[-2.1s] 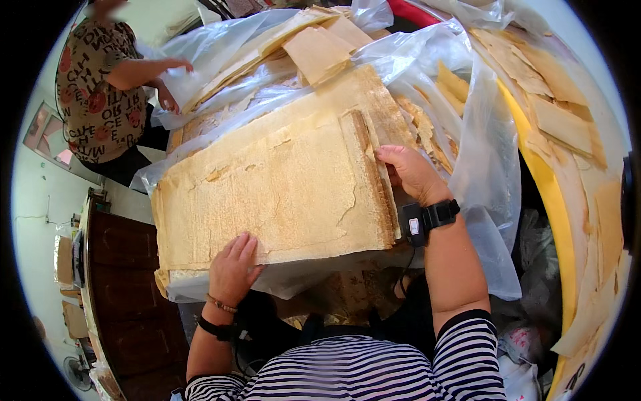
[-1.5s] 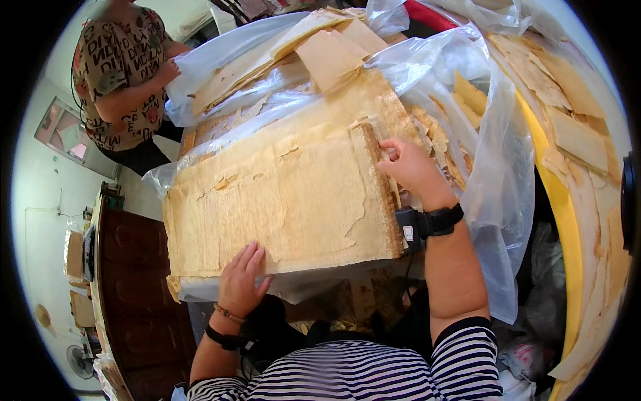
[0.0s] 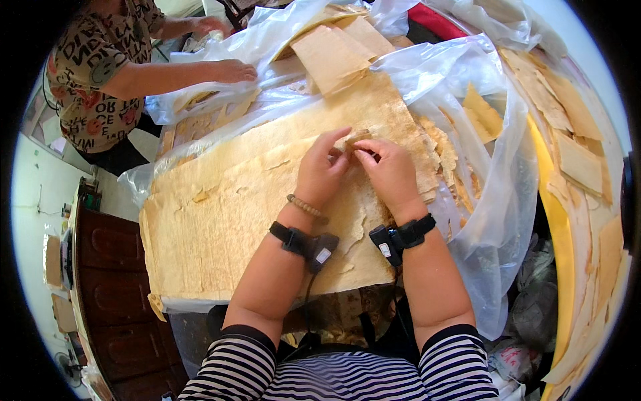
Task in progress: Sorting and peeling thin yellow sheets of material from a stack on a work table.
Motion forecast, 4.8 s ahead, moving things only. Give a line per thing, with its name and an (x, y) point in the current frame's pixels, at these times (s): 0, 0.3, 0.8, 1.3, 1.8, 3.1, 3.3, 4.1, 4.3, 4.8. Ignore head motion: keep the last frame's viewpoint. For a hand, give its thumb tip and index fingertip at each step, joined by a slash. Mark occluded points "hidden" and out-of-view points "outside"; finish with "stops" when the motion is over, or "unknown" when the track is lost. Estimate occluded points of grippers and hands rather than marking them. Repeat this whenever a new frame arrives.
left hand: (345, 150)/(350, 132) (347, 151)/(351, 141) (349, 155)/(353, 146) (352, 158)/(352, 150) (353, 160)/(353, 155) (349, 157)/(349, 152) (349, 157)/(349, 151) stops
right hand: (359, 147)/(360, 143) (361, 150)/(362, 148) (360, 147)/(363, 152) (362, 149)/(368, 154) (373, 155)/(376, 157) (388, 172)/(390, 180) (375, 188)/(383, 189) (382, 205)/(384, 207) (386, 201)/(385, 208) (391, 200)/(395, 218)

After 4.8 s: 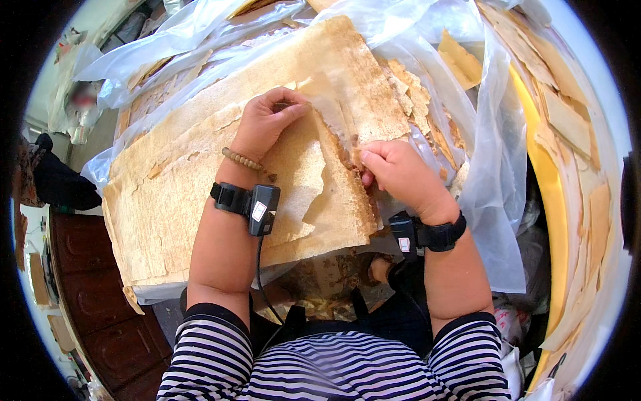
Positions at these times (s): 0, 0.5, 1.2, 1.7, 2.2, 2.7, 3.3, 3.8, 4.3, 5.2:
large thin yellow sheet with ragged edges: (215, 178) (216, 177) (215, 178) (216, 177) (217, 179) (214, 182) (149, 244) (178, 226) (168, 227) (165, 213)
small torn yellow-brown scrap: (358, 155) (377, 154) (381, 177) (400, 155) (365, 128) (407, 99) hidden hidden hidden hidden
left hand: (303, 103)/(304, 100) (303, 105)/(303, 102) (303, 104)/(304, 99) (303, 104)/(303, 98) (303, 104)/(304, 98) (300, 102)/(302, 100) (193, 179)/(183, 154) (132, 252)/(137, 252) (129, 240)/(136, 239) (128, 266)/(130, 262)
right hand: (359, 151)/(365, 171) (374, 163)/(377, 180) (375, 186)/(390, 202) (382, 165)/(385, 182) (358, 126)/(357, 140) (394, 98)/(390, 111) (242, 204)/(238, 193) (205, 251)/(189, 226) (186, 266)/(165, 238) (175, 217)/(185, 217)

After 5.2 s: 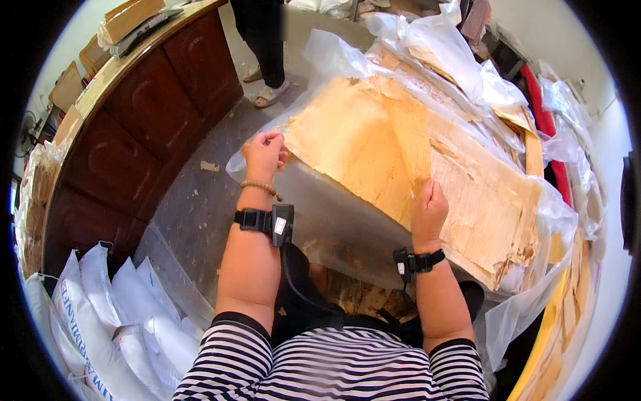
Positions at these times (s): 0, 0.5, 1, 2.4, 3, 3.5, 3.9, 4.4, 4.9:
large thin yellow sheet with ragged edges: (416, 165) (413, 175) (401, 182) (411, 174) (434, 179) (432, 163) (450, 149) (465, 161) (525, 195)
left hand: (281, 133)/(281, 133) (298, 140)/(285, 130) (305, 137)/(302, 145) (334, 152)/(332, 153) (357, 133)/(356, 124) (370, 134)/(363, 115) (371, 134)/(365, 115) (414, 172)/(416, 150) (409, 174)/(414, 159)
right hand: (426, 178)/(420, 183) (392, 185)/(397, 181) (330, 172)/(346, 152) (347, 150)/(353, 151) (390, 130)/(392, 143) (428, 124)/(426, 139) (481, 127)/(473, 123) (504, 148)/(500, 142) (594, 206)/(589, 196)

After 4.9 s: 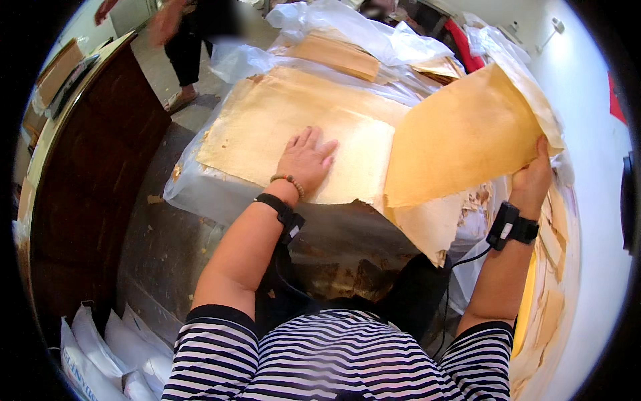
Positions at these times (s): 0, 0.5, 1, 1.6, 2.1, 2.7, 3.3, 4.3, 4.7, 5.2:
large thin yellow sheet with ragged edges: (461, 140) (488, 167) (475, 153) (371, 176) (389, 182) (395, 179) (402, 140) (405, 132) (385, 119) (412, 188)
left hand: (328, 153)/(332, 137) (324, 154)/(328, 137) (387, 196)/(394, 188) (367, 203)/(372, 216) (426, 240)/(433, 225) (416, 203)/(429, 190) (392, 138)/(396, 125) (410, 116)/(422, 104) (392, 107)/(399, 88) (435, 239)/(441, 230)
right hand: (542, 132)/(534, 124) (579, 169)/(573, 162) (558, 131)/(554, 112) (404, 254)/(388, 256) (447, 241)/(432, 235) (453, 237)/(436, 228) (450, 240)/(435, 233) (458, 242)/(439, 234) (451, 245)/(436, 238) (450, 239)/(436, 232)

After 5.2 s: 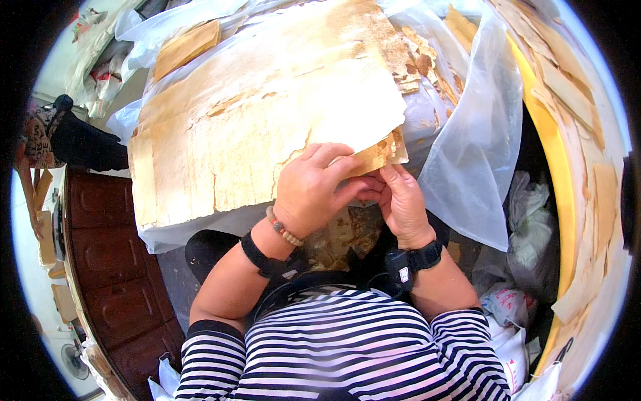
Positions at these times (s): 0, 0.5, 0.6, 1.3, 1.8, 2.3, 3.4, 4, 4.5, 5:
large thin yellow sheet with ragged edges: (265, 135) (267, 133) (269, 133) (259, 133) (258, 139) (242, 131) (201, 103) (199, 132) (242, 150) (241, 152)
left hand: (354, 171)/(355, 156) (349, 160)/(348, 156) (348, 159)/(347, 155) (325, 134)/(322, 132) (355, 163)/(355, 132) (288, 106)/(295, 98) (161, 119)/(160, 106) (261, 105)/(262, 73) (190, 209)/(191, 190) (183, 199)/(178, 185)
right hand: (388, 156)/(367, 154) (378, 152)/(362, 153) (377, 151)/(362, 152) (373, 150)/(361, 151) (372, 148)/(357, 150) (371, 147)/(361, 150) (282, 143)/(284, 109) (304, 139)/(293, 124) (372, 120)/(367, 112) (373, 121)/(373, 112)

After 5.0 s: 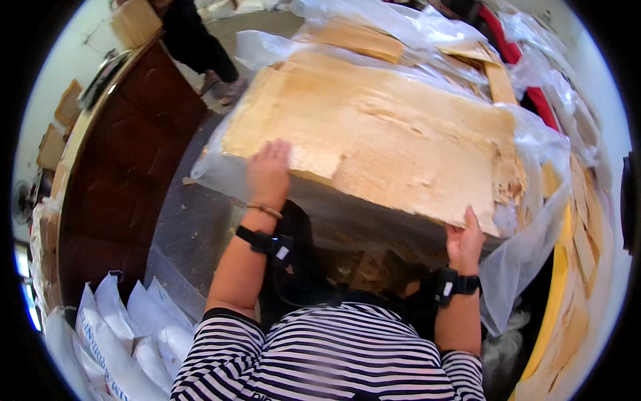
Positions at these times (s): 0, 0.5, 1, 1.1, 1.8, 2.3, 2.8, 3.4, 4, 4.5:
large thin yellow sheet with ragged edges: (371, 160) (373, 151) (385, 146) (385, 142) (378, 143) (330, 118) (306, 128) (310, 127) (356, 144) (353, 142)
left hand: (284, 156)/(289, 141) (257, 170)/(256, 146) (368, 185)/(380, 159) (367, 175)/(380, 159) (367, 183)/(382, 170) (269, 116)/(281, 113) (251, 134)/(252, 121) (246, 134)/(241, 113) (272, 169)/(268, 167) (286, 148)/(289, 152)
right hand: (469, 204)/(468, 197) (472, 198)/(468, 193) (491, 177)/(479, 170) (491, 173)/(479, 167) (463, 143)/(457, 139) (302, 148)/(298, 127) (354, 122)/(352, 103) (360, 122)/(361, 122) (416, 143)/(431, 128) (342, 191)/(356, 153)

